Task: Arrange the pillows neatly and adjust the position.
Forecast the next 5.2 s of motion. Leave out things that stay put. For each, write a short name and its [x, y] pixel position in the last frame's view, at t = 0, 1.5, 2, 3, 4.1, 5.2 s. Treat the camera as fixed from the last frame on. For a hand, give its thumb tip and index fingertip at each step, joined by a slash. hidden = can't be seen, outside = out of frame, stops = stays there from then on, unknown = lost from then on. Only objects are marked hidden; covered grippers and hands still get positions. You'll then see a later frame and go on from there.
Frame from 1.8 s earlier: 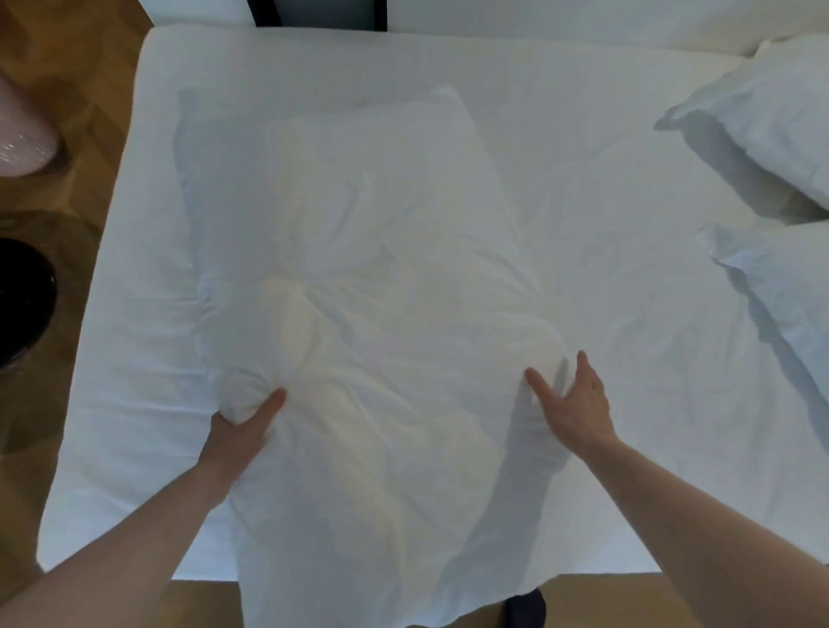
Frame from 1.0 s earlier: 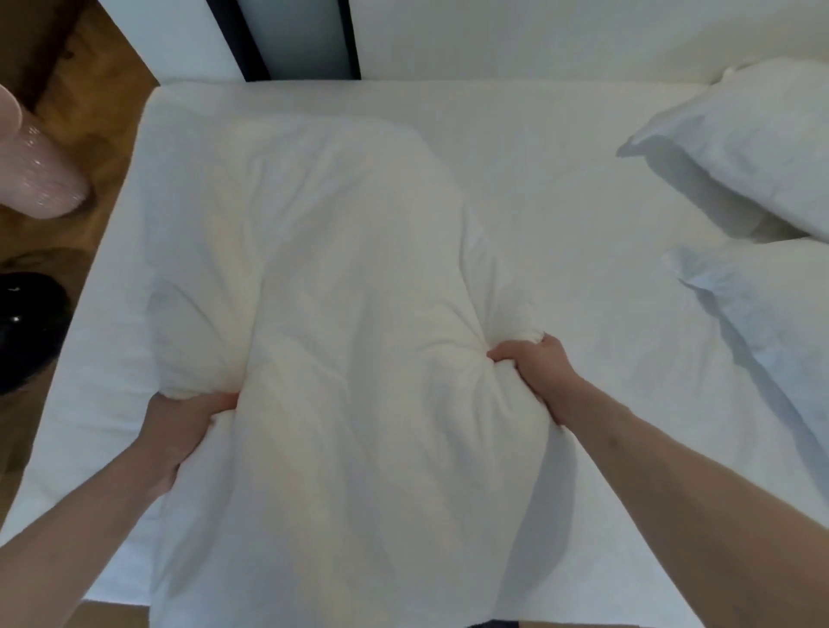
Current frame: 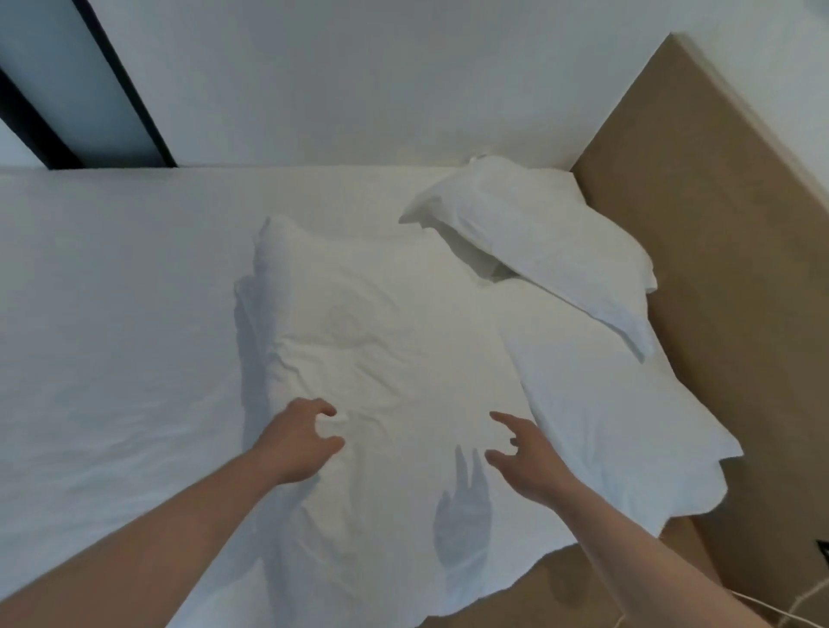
white pillow: [615, 421] [744, 390] outside hidden [73, 452] [73, 452]
left hand: [344, 439]/[336, 413] [660, 413]/[615, 419] outside/[795, 366] unknown
right hand: [488, 452]/[493, 413] [734, 435]/[744, 433] outside unknown

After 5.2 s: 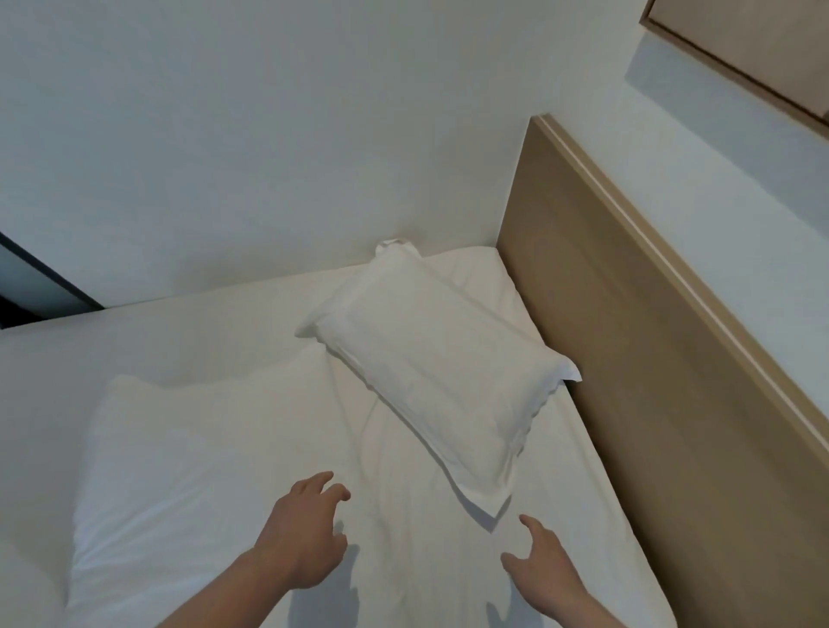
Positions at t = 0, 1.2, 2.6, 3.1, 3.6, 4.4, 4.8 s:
white pillow: [440, 363] [441, 351] [160, 599] outside outside stops
left hand: [345, 526]/[352, 485] [385, 504]/[375, 486] outside unknown
right hand: [503, 551]/[522, 513] [484, 423]/[479, 423] outside outside outside outside outside/[257, 611]

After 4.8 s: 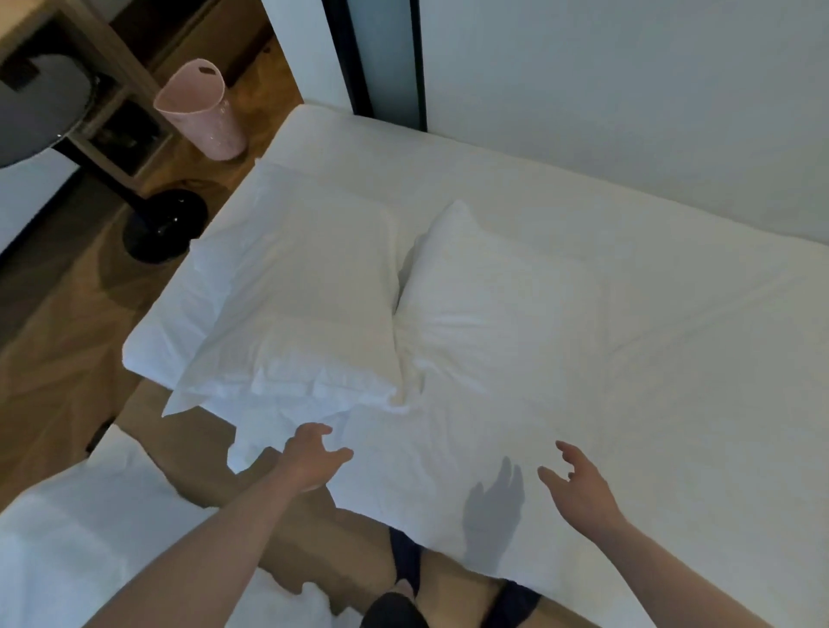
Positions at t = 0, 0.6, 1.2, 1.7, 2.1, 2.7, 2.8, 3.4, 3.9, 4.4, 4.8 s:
folded white duvet: [492, 375] [492, 375] [492, 385] [535, 405] [699, 392] [701, 447] stops
left hand: [354, 450]/[328, 432] [394, 417]/[371, 417] [404, 418]/[384, 426] [487, 433]/[454, 411] [663, 419]/[630, 398] [682, 530]/[633, 497] [683, 529]/[621, 488] [750, 423]/[748, 377] [627, 423]/[604, 389] [386, 411]/[348, 404] [305, 342]/[292, 358]
right hand: [539, 467]/[555, 442] [556, 449]/[593, 457] [557, 416]/[572, 425] [647, 403]/[649, 393] outside outside outside [734, 536]/[768, 506] [691, 563]/[681, 527] [522, 448]/[524, 420] [457, 427]/[465, 402]

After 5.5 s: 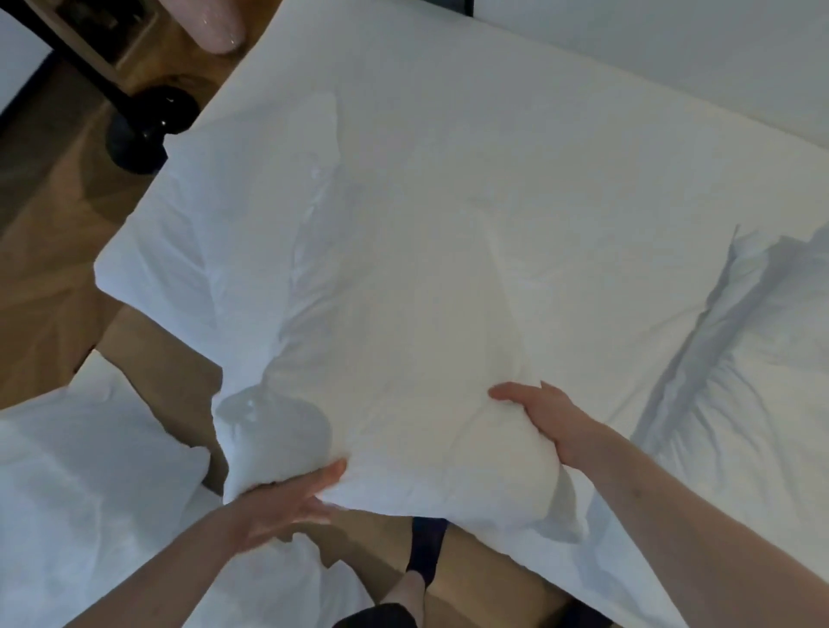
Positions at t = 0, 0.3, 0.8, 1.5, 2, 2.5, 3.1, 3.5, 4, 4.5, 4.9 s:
white pillow: [246, 220] [246, 220] [246, 220] [246, 220] [246, 220] [246, 220] [246, 220] [246, 220] [296, 249] [336, 254] [496, 403]
white pillow: [402, 363] [411, 367] [590, 443] outside outside outside stops
left hand: [350, 476]/[345, 478] [244, 441]/[248, 454] [516, 429]/[477, 402] outside outside [771, 592]/[746, 538] [349, 388]/[324, 366] [281, 359]/[218, 366] [280, 316]/[252, 347] [319, 271]/[312, 255] [559, 452]/[558, 379]
right hand: [486, 398]/[492, 394] [485, 415]/[502, 399] [732, 495]/[725, 465] outside outside outside [522, 442]/[535, 397] [457, 406]/[466, 365] [442, 385]/[455, 351] [476, 317]/[491, 319] [681, 478]/[613, 500]

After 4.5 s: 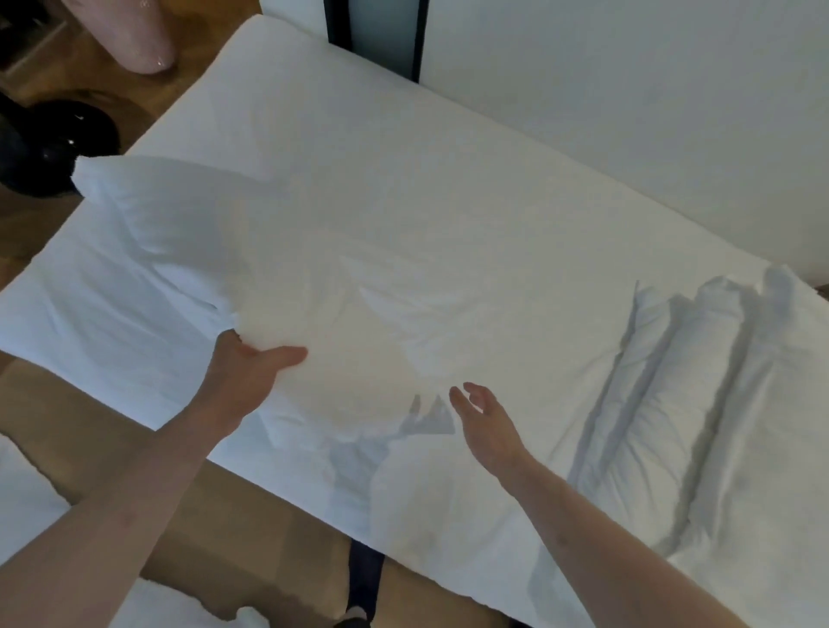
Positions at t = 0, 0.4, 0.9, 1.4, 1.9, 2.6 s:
white pillow: [291, 304] [469, 461] outside outside outside outside
left hand: [306, 353]/[299, 337] [585, 565]/[577, 499] unknown
right hand: [453, 388]/[462, 384] [648, 546]/[588, 559] outside outside outside outside

